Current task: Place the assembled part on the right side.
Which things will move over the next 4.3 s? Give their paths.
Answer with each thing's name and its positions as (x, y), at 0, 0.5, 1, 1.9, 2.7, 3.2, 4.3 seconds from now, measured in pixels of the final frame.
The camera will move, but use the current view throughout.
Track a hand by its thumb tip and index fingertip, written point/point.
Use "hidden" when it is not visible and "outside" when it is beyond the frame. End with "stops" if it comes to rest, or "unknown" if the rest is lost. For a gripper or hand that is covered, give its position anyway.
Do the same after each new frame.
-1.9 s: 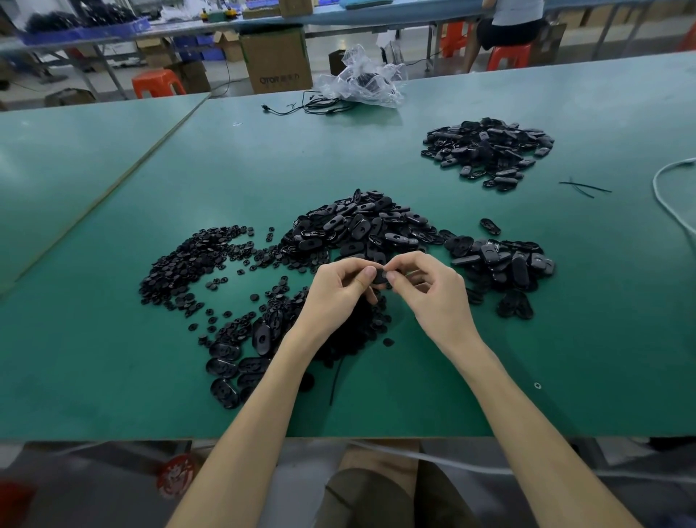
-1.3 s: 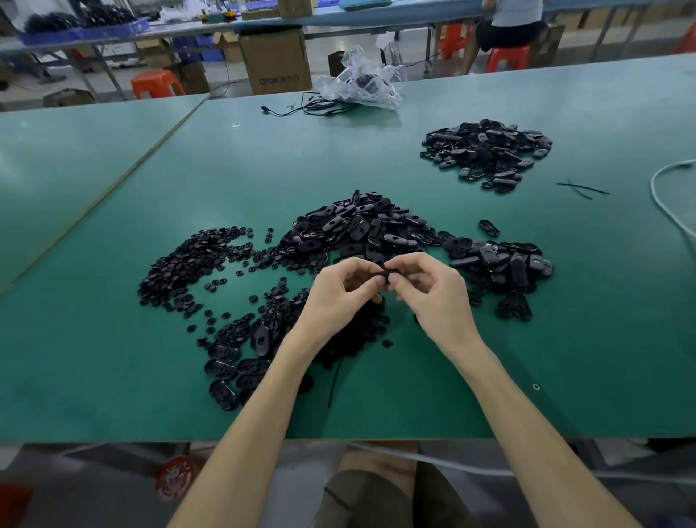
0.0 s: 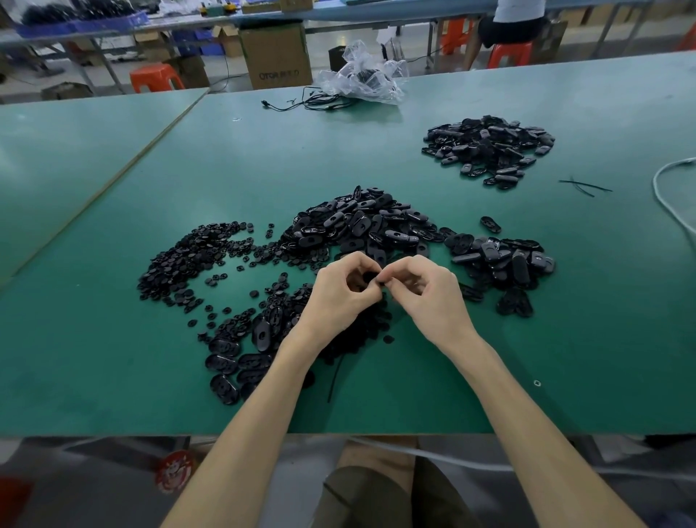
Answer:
black oval plastic shell: hidden hidden (381, 275) (416, 270) (383, 280) (417, 272) (386, 271)
left hand: (376, 286)/(380, 280) (376, 276)/(381, 270) (377, 274)/(380, 267) (379, 280)/(388, 267) (383, 281)/(373, 272) (380, 279)/(369, 278) (380, 274)/(369, 271)
right hand: (391, 283)/(379, 281) (398, 276)/(382, 270) (399, 277)/(382, 270) (412, 270)/(414, 241) (398, 285)/(394, 272) (407, 273)/(404, 270) (396, 267)/(395, 261)

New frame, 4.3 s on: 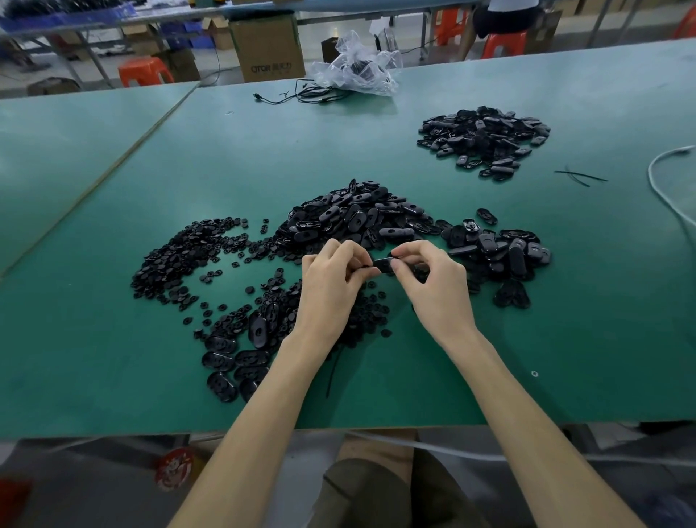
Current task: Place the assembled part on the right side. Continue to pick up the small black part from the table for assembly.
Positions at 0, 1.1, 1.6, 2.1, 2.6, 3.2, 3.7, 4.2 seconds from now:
left hand: (377, 268)/(367, 265) (374, 266)/(371, 264) (377, 269)/(373, 267) (376, 266)/(367, 263) (376, 264)/(377, 259) (377, 272)/(383, 264) stops

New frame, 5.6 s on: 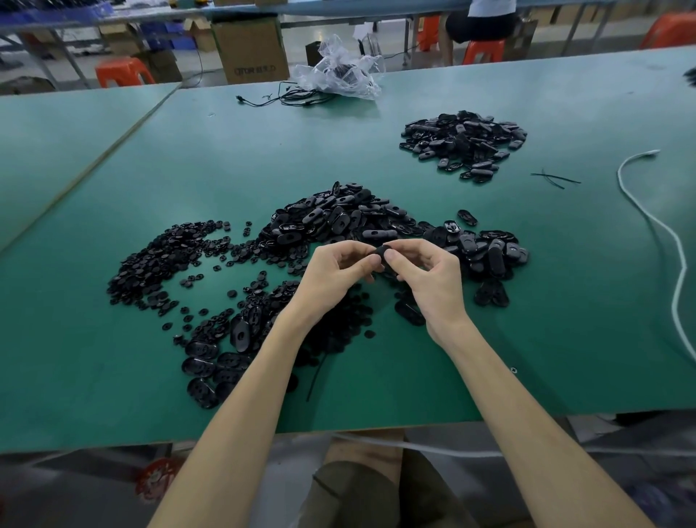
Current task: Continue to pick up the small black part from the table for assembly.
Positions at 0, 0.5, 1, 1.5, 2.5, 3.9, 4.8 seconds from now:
black oval plastic shell: (381, 253) (381, 251) (375, 252) (377, 254) (373, 264) (437, 236) hidden
left hand: (376, 260)/(378, 259) (375, 257)/(373, 256) (373, 255)/(377, 245) (372, 258)/(371, 248) (363, 267)/(374, 257) (377, 271)/(384, 262) (367, 266)/(377, 263)
right hand: (387, 253)/(387, 246) (385, 255)/(387, 245) (370, 267)/(386, 269) (385, 253)/(385, 251) (377, 266)/(380, 258) (437, 253)/(449, 229) (403, 254)/(402, 248)

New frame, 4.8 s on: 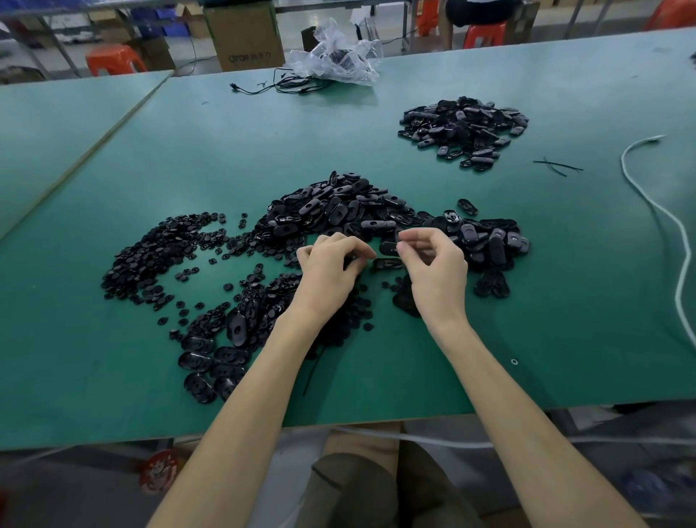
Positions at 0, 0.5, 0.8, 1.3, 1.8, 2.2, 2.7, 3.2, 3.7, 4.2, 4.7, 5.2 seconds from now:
black oval plastic shell: (389, 248) (384, 246) (385, 240) (385, 236) (383, 236) (382, 236) (383, 237) (377, 237) (378, 240) (377, 246) (374, 250) (371, 248)
small black button: hidden hidden hidden (362, 230) (364, 232) (367, 231) (374, 239) hidden hidden hidden hidden hidden
left hand: (365, 257)/(375, 253) (360, 250)/(364, 242) (363, 243)/(363, 232) (359, 236)/(358, 226) (356, 235)/(366, 226) (362, 237)/(361, 224) (372, 246)/(371, 241) (371, 245)/(366, 242) (373, 244)/(366, 245) (380, 256)/(367, 252) (384, 262)/(376, 246) (382, 258)/(376, 245)
right hand: (402, 245)/(401, 238) (398, 243)/(396, 240) (397, 249)/(395, 237) (395, 246)/(396, 235) (391, 248)/(392, 235) (391, 248)/(392, 236) (387, 251)/(391, 240) (382, 254)/(388, 241) (384, 253)/(388, 242) (388, 254)/(385, 245) (391, 251)/(383, 245) (384, 248)/(384, 244)

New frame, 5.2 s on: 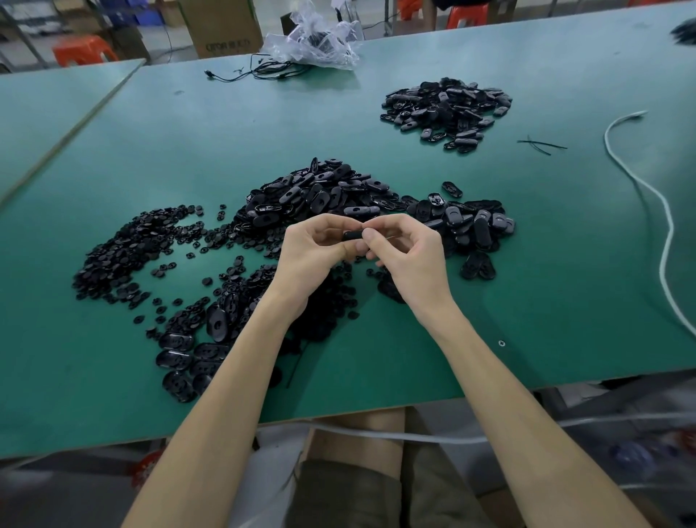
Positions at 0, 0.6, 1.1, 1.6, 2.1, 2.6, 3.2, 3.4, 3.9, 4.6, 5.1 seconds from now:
black oval plastic shell: (353, 235) (360, 236) (367, 239) (360, 241) (365, 233) (400, 212) (421, 211) (421, 211) hidden hidden hidden
black oval plastic shell: (367, 251) (367, 251) (367, 251) (367, 251) (367, 251) (367, 251) (368, 248) (366, 242) (366, 237) (375, 228) (374, 229)
left hand: (365, 244)/(359, 232) (364, 242)/(365, 232) (365, 242)/(370, 228) (358, 244)/(368, 234) (358, 241)/(361, 225) (342, 237)/(353, 219) (364, 247)/(365, 248) (359, 241)/(363, 241) (353, 235)/(362, 225) (366, 257)/(351, 253) (357, 251)/(354, 253)
right hand: (367, 234)/(366, 229) (371, 229)/(374, 230) (372, 228)/(374, 231) (364, 237)/(370, 237) (371, 238)/(371, 225) (411, 222)/(407, 212) (420, 229)/(458, 196) (415, 229)/(462, 193) (383, 230)/(381, 212) (388, 230)/(385, 225) (387, 230)/(384, 225)

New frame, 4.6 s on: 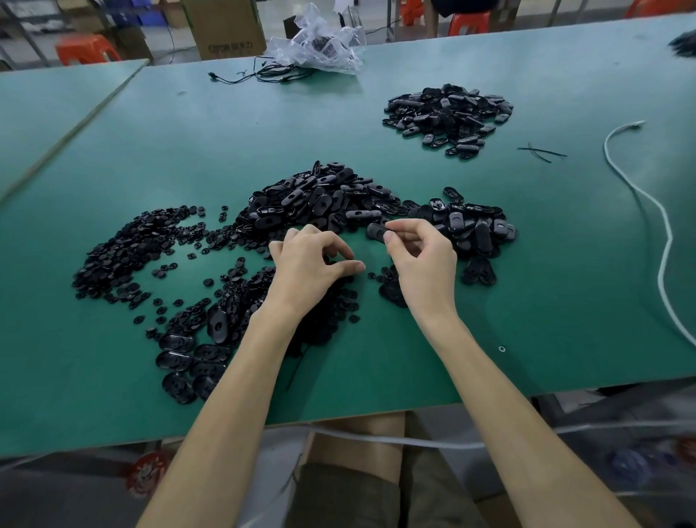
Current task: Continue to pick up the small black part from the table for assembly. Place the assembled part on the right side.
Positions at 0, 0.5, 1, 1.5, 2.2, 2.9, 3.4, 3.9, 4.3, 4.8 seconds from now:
left hand: (367, 261)/(353, 257) (358, 254)/(356, 256) (331, 248)/(354, 252) (336, 235)/(346, 230) (345, 236)/(345, 227) (355, 237)/(350, 227) (361, 240)/(355, 230) (363, 243)/(358, 235) (362, 244)/(354, 236) (362, 240)/(360, 229)
right hand: (390, 234)/(387, 229) (389, 234)/(386, 229) (387, 236)/(383, 231) (385, 238)/(380, 230) (383, 240)/(384, 233) (374, 244)/(376, 232) (365, 249)/(370, 239) (366, 251)/(373, 250) (367, 252)/(370, 248) (370, 246)/(367, 246)

